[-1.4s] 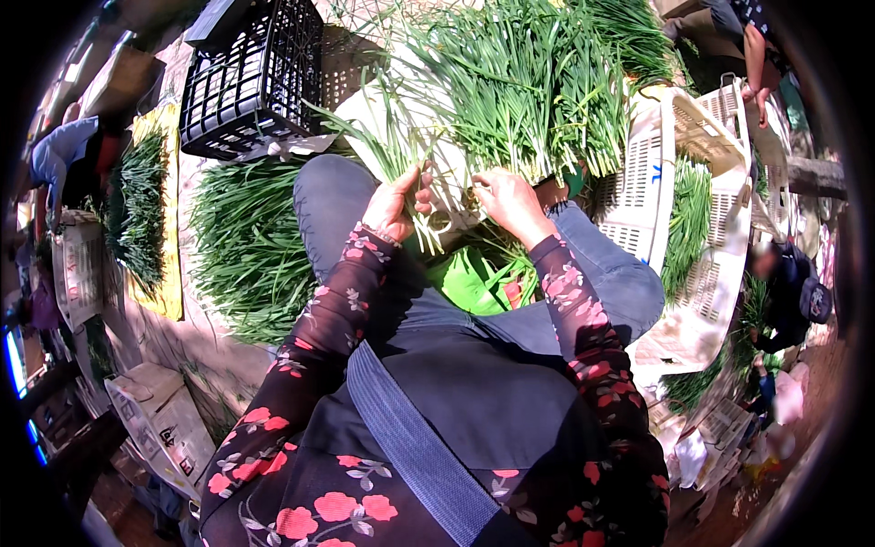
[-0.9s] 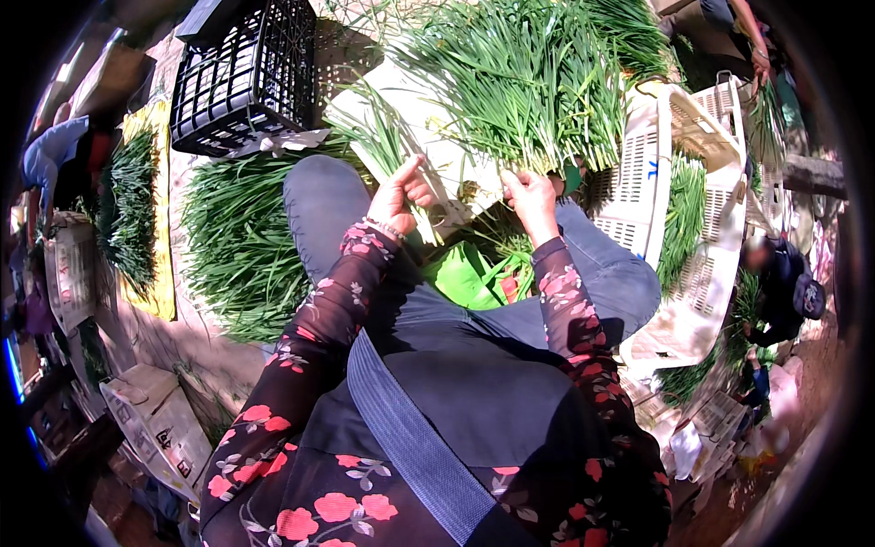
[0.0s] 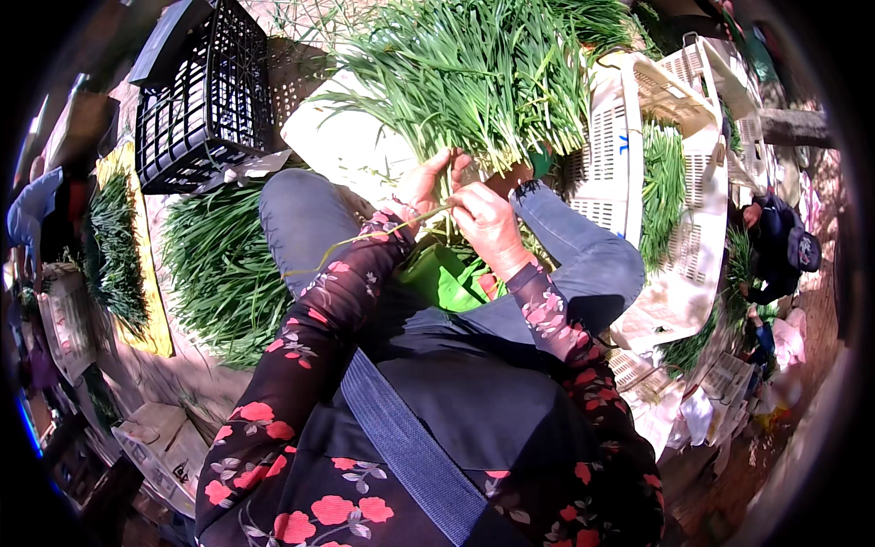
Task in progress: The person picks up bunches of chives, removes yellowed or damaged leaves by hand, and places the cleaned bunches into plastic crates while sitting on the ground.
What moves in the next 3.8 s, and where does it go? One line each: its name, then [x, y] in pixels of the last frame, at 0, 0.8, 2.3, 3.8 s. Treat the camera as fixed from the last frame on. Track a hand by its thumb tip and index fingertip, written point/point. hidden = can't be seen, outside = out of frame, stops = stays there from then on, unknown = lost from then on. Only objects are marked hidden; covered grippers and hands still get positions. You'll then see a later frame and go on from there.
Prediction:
bunch of green chives: [429, 141] [336, 168] [407, 157] [359, 144]
left hand: [444, 150]/[458, 154] [368, 173]/[378, 168] [432, 175]/[440, 173] [388, 155]/[404, 150]
right hand: [456, 210]/[453, 204] [459, 177]/[454, 183] [446, 221]/[452, 229] [480, 152]/[466, 153]

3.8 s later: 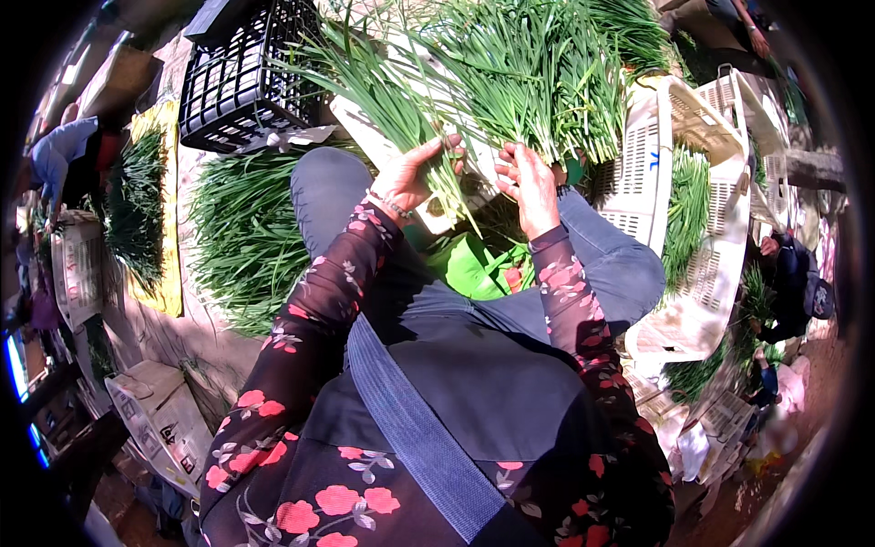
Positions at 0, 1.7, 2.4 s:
bunch of green chives: [407, 123] [481, 63] [444, 124]
left hand: [434, 136]/[450, 135] [465, 183]/[422, 126] [447, 159]/[470, 173]
right hand: [521, 145]/[506, 147] [453, 72]/[454, 70] [487, 187]/[488, 195]

